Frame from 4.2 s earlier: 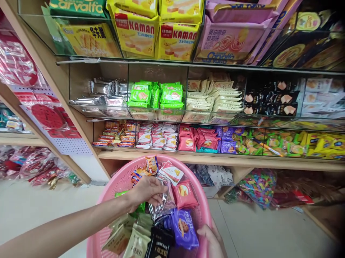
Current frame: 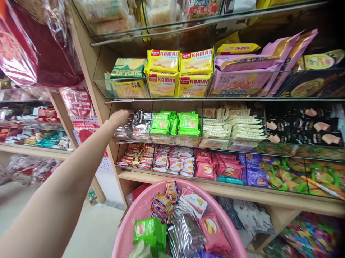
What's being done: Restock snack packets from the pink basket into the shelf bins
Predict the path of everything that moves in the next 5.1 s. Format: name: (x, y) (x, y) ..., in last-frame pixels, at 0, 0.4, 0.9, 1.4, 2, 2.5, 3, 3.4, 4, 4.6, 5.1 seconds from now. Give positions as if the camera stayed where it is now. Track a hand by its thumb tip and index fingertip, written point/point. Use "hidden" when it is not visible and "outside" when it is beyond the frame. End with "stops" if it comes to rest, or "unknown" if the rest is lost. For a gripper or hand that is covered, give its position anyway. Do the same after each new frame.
silver foil snack packet: hidden hidden hidden (138, 128) (193, 215) (195, 226) (194, 228) (194, 228) (192, 227) (193, 234) (195, 225)
left hand: (130, 120)/(134, 114) (133, 120)/(135, 114) (133, 120)/(132, 114) (142, 128)/(138, 120) (191, 220)/(196, 216) (192, 233)/(197, 229) (192, 239)/(199, 233) (190, 242)/(199, 234) (185, 236)/(197, 232) (188, 223)/(201, 225) (201, 217)/(200, 208)

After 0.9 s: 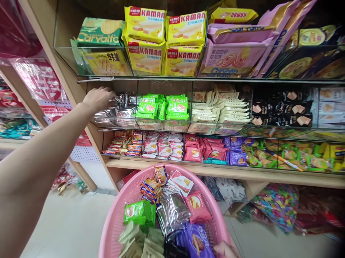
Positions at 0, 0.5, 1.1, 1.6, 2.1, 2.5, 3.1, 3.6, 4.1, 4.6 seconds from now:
silver foil snack packet: hidden (117, 111) (179, 194) (180, 204) (180, 206) (179, 206) (178, 205) (178, 211) (180, 203) (192, 204)
left hand: (115, 104)/(113, 97) (121, 110)/(117, 102) (176, 199)/(181, 195) (178, 210)/(182, 206) (177, 215)/(184, 209) (176, 217)/(184, 210) (171, 213)/(182, 208) (175, 202)/(186, 202) (186, 195)/(186, 187) (181, 194)/(180, 184)

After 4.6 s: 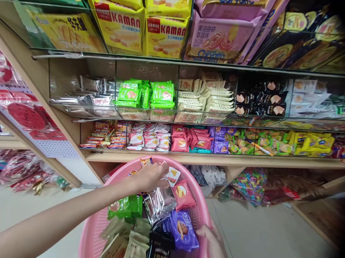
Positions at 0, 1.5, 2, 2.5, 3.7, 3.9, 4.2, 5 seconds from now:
pink plastic basket: (146, 219) (160, 209) (160, 201) (159, 194) (156, 209) (155, 214) (154, 215) (152, 216)
purple snack packet: hidden hidden hidden hidden (236, 140) (236, 173) (220, 213) (202, 230)
left hand: (167, 185)/(166, 175) (154, 159)/(150, 164) unknown
right hand: (198, 228)/(199, 209) (231, 218)/(226, 201) (237, 137)/(237, 133) (222, 128)/(224, 127) (236, 137)/(241, 137) (240, 168)/(238, 165) (224, 206)/(219, 193) (209, 229)/(201, 215)

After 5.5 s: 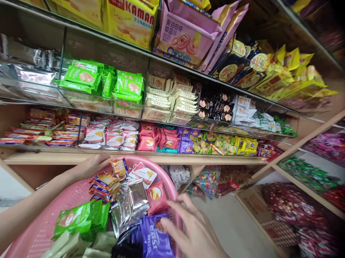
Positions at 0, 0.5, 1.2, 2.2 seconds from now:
right hand: (166, 217)/(165, 205) (198, 144)/(198, 146) (185, 133)/(186, 130) (187, 135)/(186, 132)

